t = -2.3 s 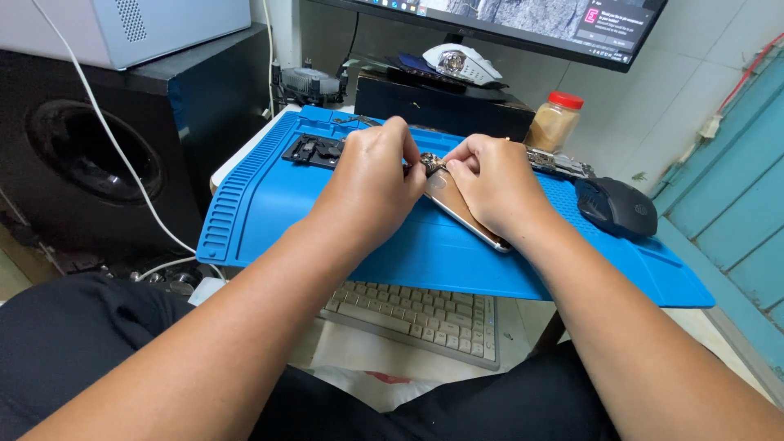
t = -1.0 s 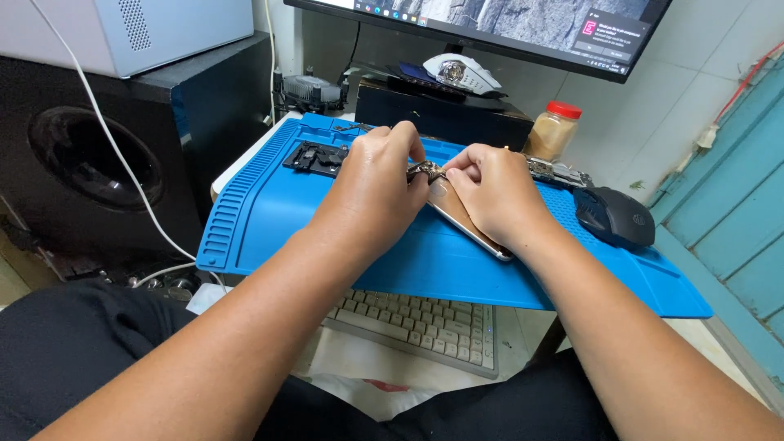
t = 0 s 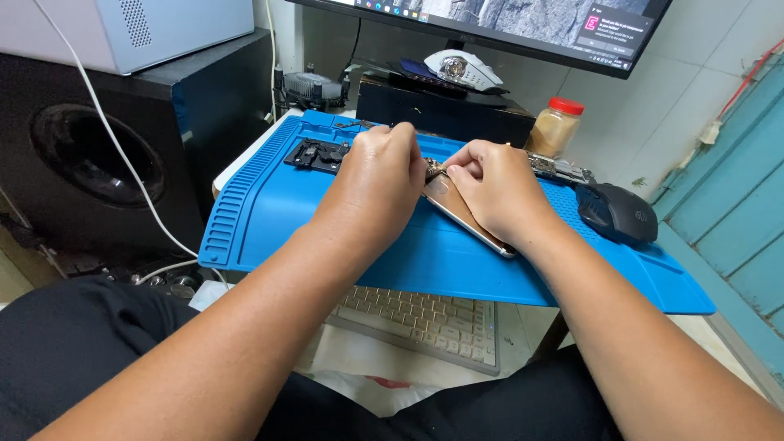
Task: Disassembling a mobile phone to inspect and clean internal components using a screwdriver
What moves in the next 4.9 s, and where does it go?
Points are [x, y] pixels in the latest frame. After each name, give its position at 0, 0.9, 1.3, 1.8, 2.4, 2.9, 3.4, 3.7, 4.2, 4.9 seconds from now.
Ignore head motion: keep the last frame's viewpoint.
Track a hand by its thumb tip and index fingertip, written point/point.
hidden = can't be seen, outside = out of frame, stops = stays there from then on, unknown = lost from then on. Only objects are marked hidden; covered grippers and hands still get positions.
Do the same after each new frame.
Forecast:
gold phone housing: [468, 213] [469, 215] [469, 215] [470, 215] [470, 215] [468, 209] [464, 214] [463, 216] [450, 215] [452, 216]
black precision screwdriver: hidden hidden hidden hidden hidden [392, 147] [383, 142] [371, 141] stops
left hand: [410, 165]/[411, 164] [408, 164]/[409, 171] [407, 160]/[406, 167] [413, 163]/[413, 172] [412, 163]/[414, 168] [394, 141]/[395, 142] [393, 137]/[395, 139] [387, 135]/[389, 137] stops
right hand: [458, 163]/[449, 162] [458, 164]/[449, 162] [457, 163]/[449, 163] [457, 164]/[448, 164] [457, 164]/[447, 164] [460, 169]/[452, 176] [459, 175]/[452, 180] [456, 180]/[450, 183] [444, 183]/[439, 188] [446, 185]/[441, 190]

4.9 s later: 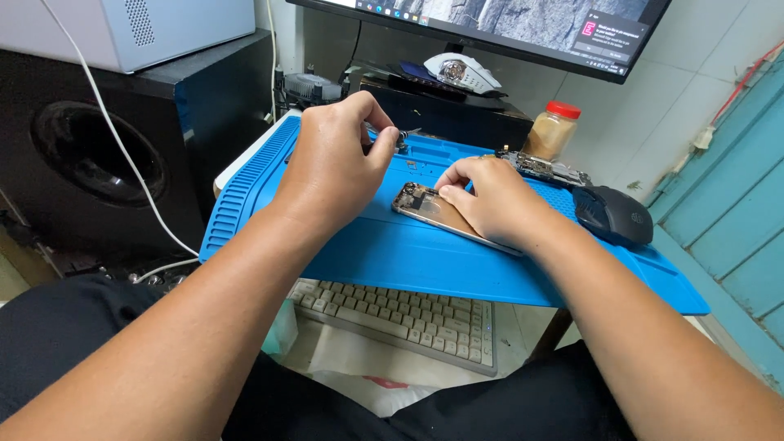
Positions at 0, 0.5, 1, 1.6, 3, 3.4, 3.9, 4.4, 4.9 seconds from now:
gold phone housing: [451, 217] [457, 216] [470, 190] [470, 200] [451, 209] stops
black precision screwdriver: [371, 142] [374, 137] [388, 132] [396, 136] [371, 112] [350, 79] [299, 78] [309, 104] [322, 113]
left hand: [386, 134]/[390, 133] [386, 124]/[386, 129] [434, 160]/[401, 151] [432, 156]/[402, 154] [359, 91]/[389, 82] [372, 83]/[384, 73] [314, 63]/[329, 89] [327, 89]/[325, 100] [341, 114]/[336, 107]

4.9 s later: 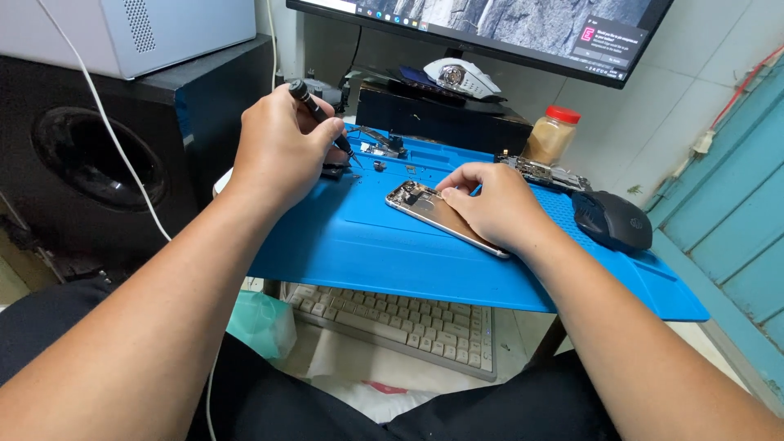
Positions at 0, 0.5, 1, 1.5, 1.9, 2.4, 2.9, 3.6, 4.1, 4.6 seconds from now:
black precision screwdriver: [321, 119] [328, 126] [340, 116] [360, 131] [358, 132] [362, 136] [363, 138] [364, 144] [378, 171] [375, 156]
left hand: [340, 119]/[335, 112] [344, 133]/[343, 122] [353, 116]/[344, 106] [375, 127]/[355, 109] [367, 135]/[352, 114] [371, 145]/[365, 116] [374, 144]/[367, 118] [378, 146]/[365, 134] [390, 172]/[389, 163] [383, 153]/[384, 145]
right hand: [446, 188]/[436, 194] [448, 189]/[439, 187] [416, 179]/[417, 176] [421, 172]/[422, 168] [418, 176]/[419, 170] [429, 176]/[425, 170] [426, 177]/[421, 171] [430, 178]/[423, 171] [421, 190]/[414, 182] [472, 172]/[462, 149]

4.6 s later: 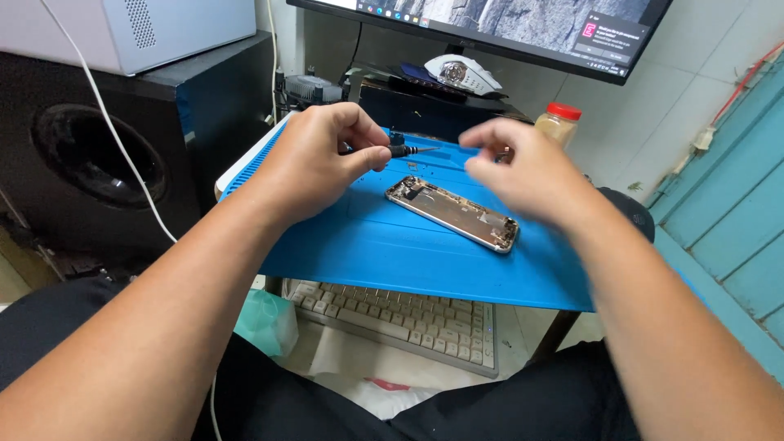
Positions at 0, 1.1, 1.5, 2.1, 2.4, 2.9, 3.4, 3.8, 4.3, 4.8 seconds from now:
black precision screwdriver: [377, 152] [402, 182] [407, 185] hidden hidden hidden hidden hidden hidden hidden
left hand: [386, 149]/[387, 141] [409, 175]/[409, 178] [409, 176]/[411, 177] [414, 177]/[419, 166] [422, 176]/[424, 163] [424, 173]/[429, 163] [426, 174]/[431, 169] [422, 175]/[431, 164] stops
right hand: [475, 168]/[464, 145] [476, 225]/[470, 222] [476, 225]/[470, 220] [474, 220]/[470, 215] [474, 222]/[470, 217] [476, 220]/[472, 215] [475, 223]/[471, 218] stops

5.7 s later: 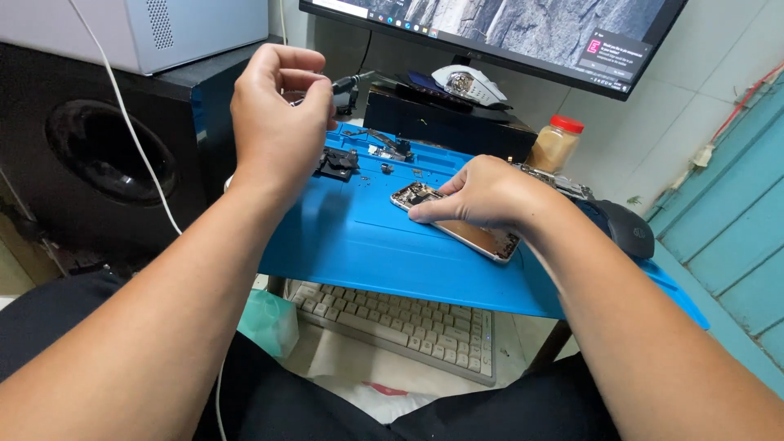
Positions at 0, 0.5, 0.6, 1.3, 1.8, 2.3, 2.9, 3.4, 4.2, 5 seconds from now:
gold phone housing: [456, 224] [456, 224] [456, 224] [455, 223] [454, 222] [446, 215] stops
black precision screwdriver: [321, 92] [322, 94] [322, 92] [310, 87] [302, 79] [290, 105] [303, 114] [315, 124] stops
black flex cable assembly: [383, 140] [383, 140] [383, 140] [383, 140] [383, 140] [383, 140] [383, 140] [374, 140] [405, 63] [420, 177]
left hand: [319, 83]/[322, 65] [319, 89]/[321, 70] [320, 87]/[319, 68] [318, 75]/[297, 54] [298, 63]/[274, 45] [265, 60]/[270, 43] [279, 63]/[289, 49] [299, 72]/[313, 61] stops
right hand: [408, 215]/[437, 206] [407, 214]/[437, 207] [406, 216]/[437, 210] [409, 215]/[437, 207] [411, 216]/[437, 207] [416, 223]/[412, 198] [390, 122]/[404, 131] [384, 145]/[401, 134] [415, 74]/[411, 70] [444, 187]/[441, 185]

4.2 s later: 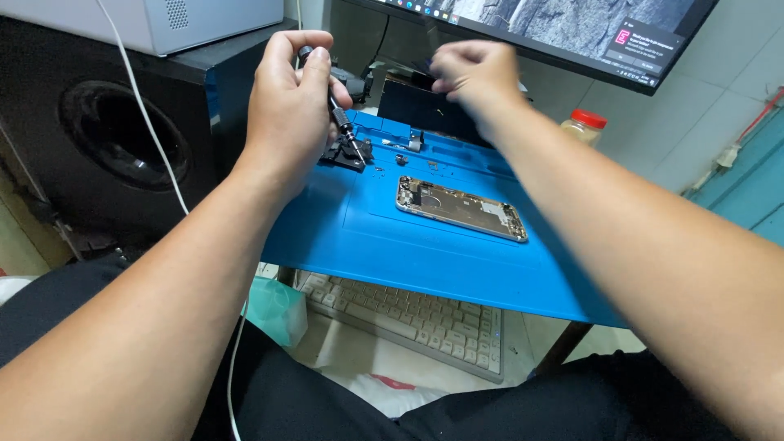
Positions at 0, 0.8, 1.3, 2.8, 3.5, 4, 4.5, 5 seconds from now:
gold phone housing: [461, 209] [461, 209] [461, 209] [461, 209] [430, 203] [423, 201] [427, 200] [414, 199]
black precision screwdriver: [334, 108] [333, 111] [334, 113] [402, 129] [333, 86] [341, 99] [353, 111] [365, 121]
black flex cable assembly: [434, 49] [443, 171] [436, 180] [450, 160] [394, 92] [399, 106] [410, 122] [415, 137]
left hand: [319, 53]/[330, 40] [320, 53]/[333, 39] [323, 54]/[338, 42] [428, 164]/[430, 148] [373, 105]/[370, 114] [381, 119]/[374, 127] [383, 134]/[379, 123] [387, 147]/[385, 134]
right hand: [437, 62]/[432, 58] [463, 181]/[460, 180] [451, 186]/[454, 178] [454, 162]/[462, 139] [420, 207]/[398, 204] [414, 200]/[402, 210] [412, 197]/[411, 196] [421, 181]/[420, 185]

